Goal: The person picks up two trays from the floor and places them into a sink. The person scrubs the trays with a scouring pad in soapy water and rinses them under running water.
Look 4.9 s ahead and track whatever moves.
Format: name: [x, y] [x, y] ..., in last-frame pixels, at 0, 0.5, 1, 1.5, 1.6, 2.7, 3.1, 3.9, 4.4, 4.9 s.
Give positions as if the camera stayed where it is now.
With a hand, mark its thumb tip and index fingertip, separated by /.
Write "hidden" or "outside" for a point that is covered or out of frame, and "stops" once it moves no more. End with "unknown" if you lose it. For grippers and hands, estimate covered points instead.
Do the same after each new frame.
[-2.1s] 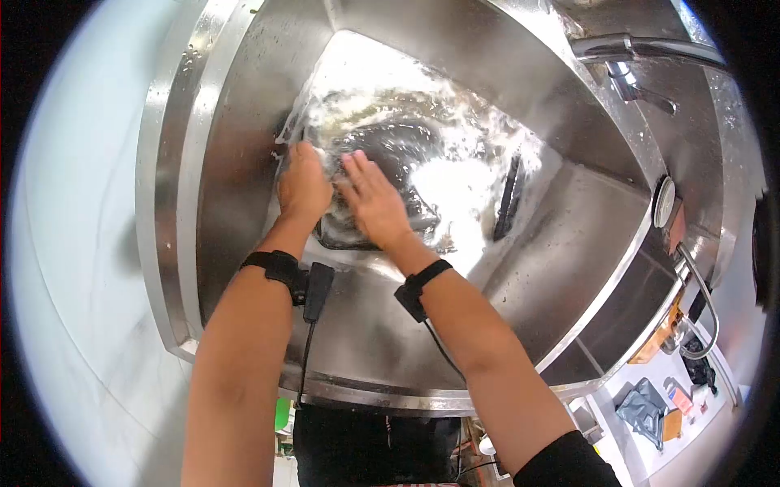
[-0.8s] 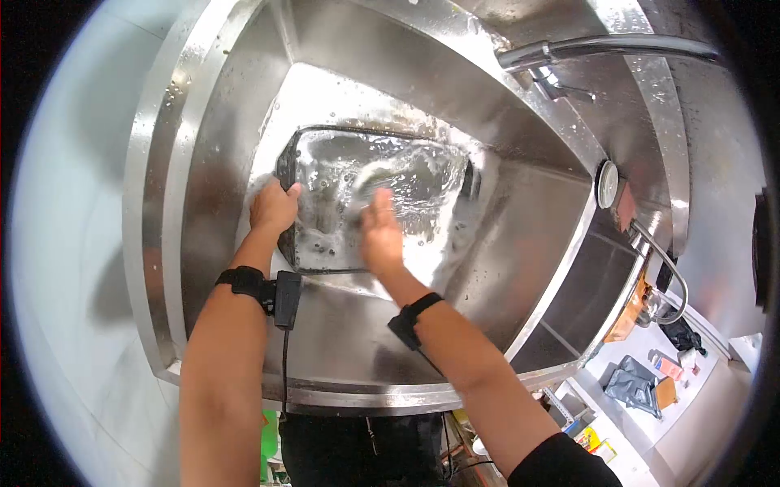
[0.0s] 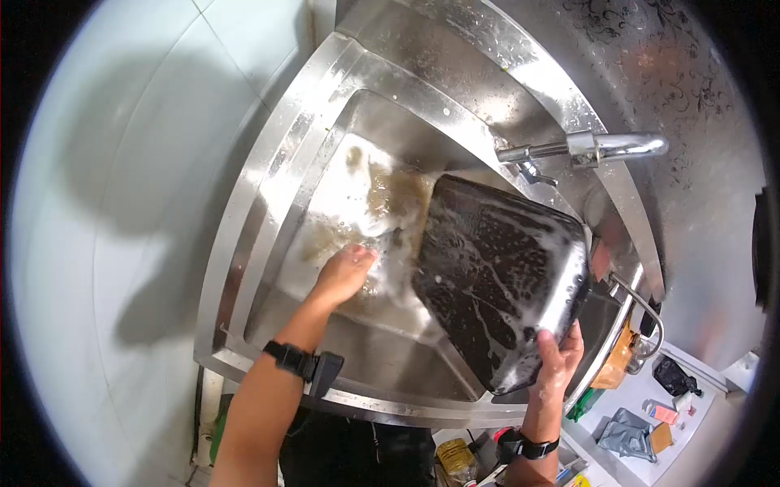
black textured baking tray: [500, 280] [410, 240] [409, 229] [406, 228] [406, 228] [390, 228] [394, 233] [397, 241] [408, 238] [507, 293]
gray steel wool scourer: hidden hidden [465, 247] [449, 275] [437, 296] [427, 184] [336, 213] [326, 272] [392, 288] hidden
left hand: [375, 251]/[362, 254] [353, 248]/[309, 232] [375, 276]/[388, 224] [377, 274]/[387, 222] [377, 275]/[386, 223] [347, 255]/[326, 210] [338, 258]/[315, 239] [314, 242]/[320, 250] [332, 233]/[338, 247] [495, 351]/[482, 346]
right hand: [536, 328]/[547, 312] [481, 271]/[474, 283] [470, 248]/[473, 246] [453, 272]/[460, 266] [439, 294]/[450, 283] [413, 187]/[422, 183] [347, 226]/[341, 208] [349, 299]/[337, 283] [391, 305]/[392, 295] [515, 348]/[525, 322]

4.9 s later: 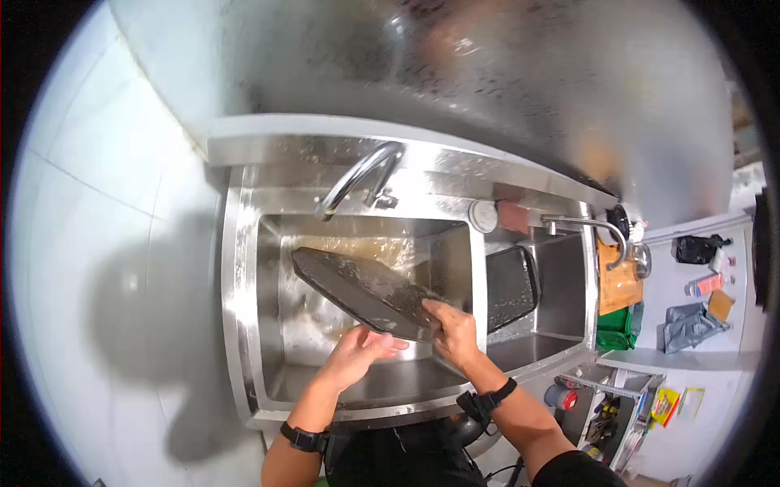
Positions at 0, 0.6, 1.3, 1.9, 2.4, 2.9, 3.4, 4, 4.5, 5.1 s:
black textured baking tray: [368, 293] [534, 332] [531, 293] [516, 286] [529, 275] [493, 285] [495, 288] [534, 285] [574, 287] [599, 292]
left hand: [385, 331]/[391, 332] [458, 351]/[453, 332] [509, 309]/[499, 306] [485, 297]/[465, 293] [565, 261]/[571, 270] [515, 293]/[505, 284] [491, 300]/[478, 295] [503, 290]/[495, 284] [525, 268]/[513, 281] [563, 279]/[558, 271]
right hand: [439, 324]/[429, 304] [548, 362]/[546, 354] [568, 266]/[563, 261] [534, 265]/[531, 258] [582, 260]/[579, 262] [541, 297]/[542, 296] [530, 299]/[535, 298] [579, 306]/[580, 298] [607, 317]/[607, 311] [613, 345]/[615, 338]

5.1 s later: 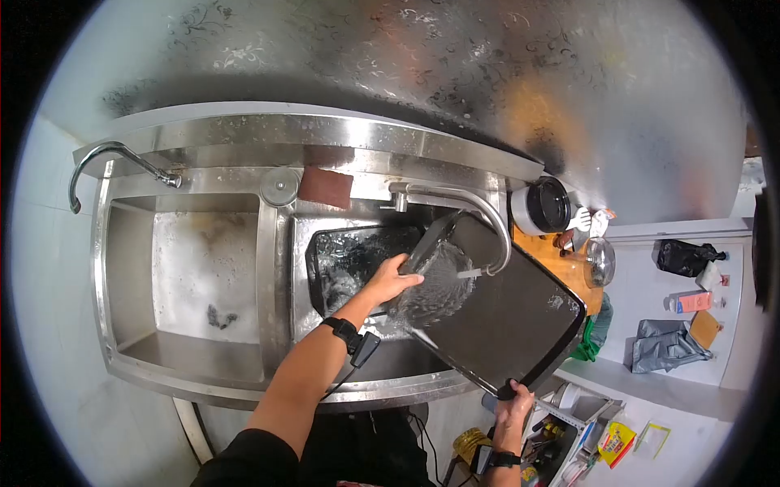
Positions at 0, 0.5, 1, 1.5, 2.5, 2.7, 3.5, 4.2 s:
black textured baking tray: [490, 304] [432, 279] [367, 257] [386, 277] [367, 278] [368, 271] stops
gray steel wool scourer: [221, 318] [221, 318] [221, 318] [221, 318] [198, 301] [262, 313] [418, 258] [391, 305]
left hand: [420, 278]/[418, 265] [389, 321]/[393, 316] [355, 317]/[354, 312] [361, 345]/[366, 349] [208, 311]/[204, 307] [270, 324]/[263, 312] [361, 301]/[377, 265] [359, 295]/[377, 264]
right hand: [512, 383]/[520, 373] [470, 346]/[473, 335] [420, 306]/[420, 307] [438, 336]/[444, 329] [413, 313]/[413, 314] [394, 315]/[397, 309] [417, 269]/[419, 256] [388, 316]/[390, 317]

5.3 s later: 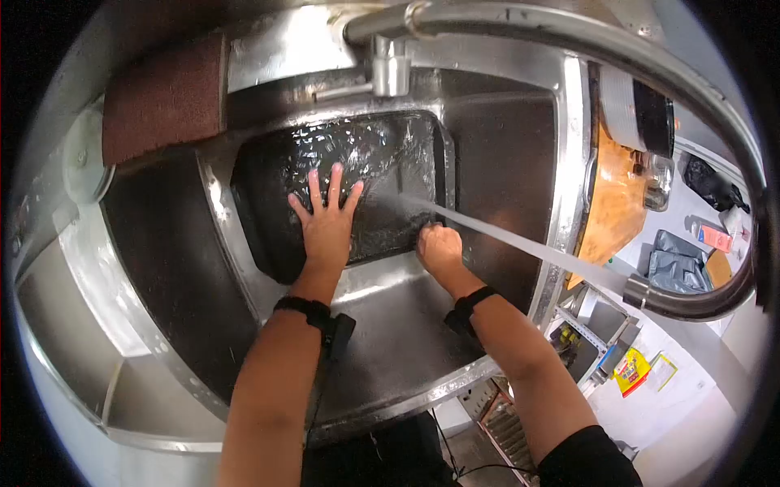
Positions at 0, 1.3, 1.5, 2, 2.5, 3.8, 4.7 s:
black textured baking tray: [345, 195] [345, 195] [345, 195] [345, 195] [345, 195] [338, 191] [439, 260]
gray steel wool scourer: [428, 225] [438, 222] [377, 239] [436, 190] [431, 152] hidden hidden
left hand: [345, 243]/[358, 183] [350, 242]/[360, 179] [346, 235]/[359, 178] [349, 242]/[361, 178] [350, 241]/[358, 176] [265, 241]/[242, 236] [478, 369]/[460, 367]
right hand: [420, 241]/[425, 235] [414, 235]/[416, 236] [367, 251]/[374, 246] [436, 211]/[438, 211] [423, 171]/[429, 166] [430, 198]/[441, 187] [470, 388]/[467, 354]

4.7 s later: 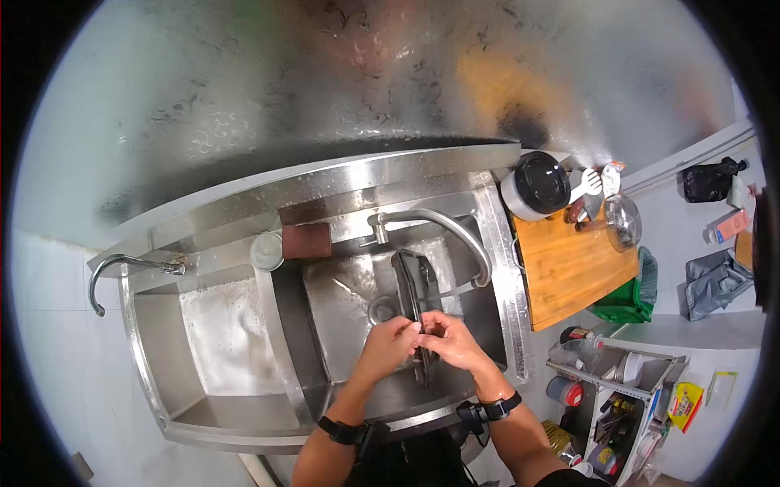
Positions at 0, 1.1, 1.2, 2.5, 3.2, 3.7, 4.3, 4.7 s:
black textured baking tray: [422, 310] [465, 314] [445, 306] [420, 303] [459, 318] [478, 328] [359, 318] [414, 322]
black baking tray: [408, 304] [333, 325] stops
left hand: [415, 326]/[415, 335] [361, 326]/[359, 327] [354, 320]/[357, 327] [330, 328]/[335, 323] [369, 315]/[378, 322] [386, 316]/[389, 330] [273, 355]/[280, 355] [309, 320]/[334, 326]
right hand: [416, 339]/[414, 326] [545, 327]/[533, 326] [534, 318]/[522, 318] [509, 293]/[496, 297] [551, 327]/[534, 326] [566, 337]/[548, 338] [455, 292]/[445, 289] [524, 302]/[502, 297]

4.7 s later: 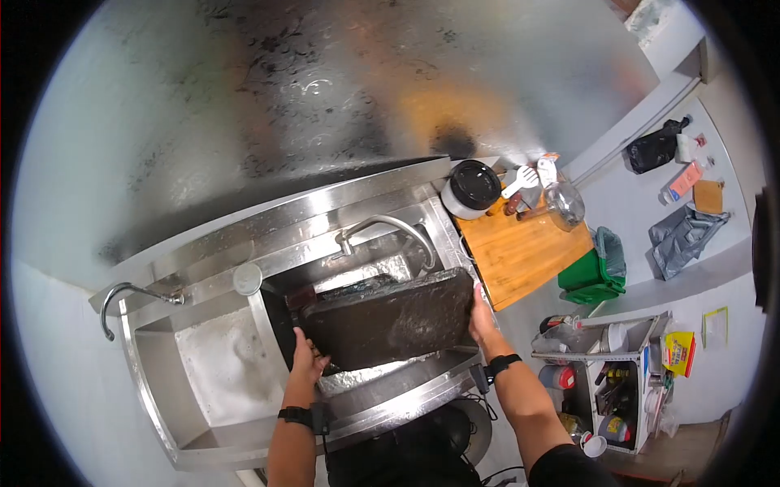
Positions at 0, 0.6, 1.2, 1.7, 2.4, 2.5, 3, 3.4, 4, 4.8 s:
black textured baking tray: [388, 321] [385, 331] [434, 304] [407, 301] [346, 319] [344, 322] [356, 346] [366, 340] [445, 321] [401, 339]
left hand: [297, 328]/[319, 332] [316, 350]/[307, 326] [360, 323]/[359, 319] [346, 344]/[341, 331] [301, 371]/[294, 357] [301, 374]/[295, 360] [316, 408]/[311, 395] [303, 387]/[307, 389] [362, 300]/[367, 317] [330, 297]/[336, 301]
right hand: [477, 284]/[459, 286] [460, 314]/[455, 298] [510, 326]/[512, 306] [484, 323]/[488, 306] [412, 323]/[418, 318] [411, 315]/[421, 316] [422, 292]/[418, 302] [436, 275]/[432, 281] [518, 322]/[519, 309] [472, 303]/[470, 299]

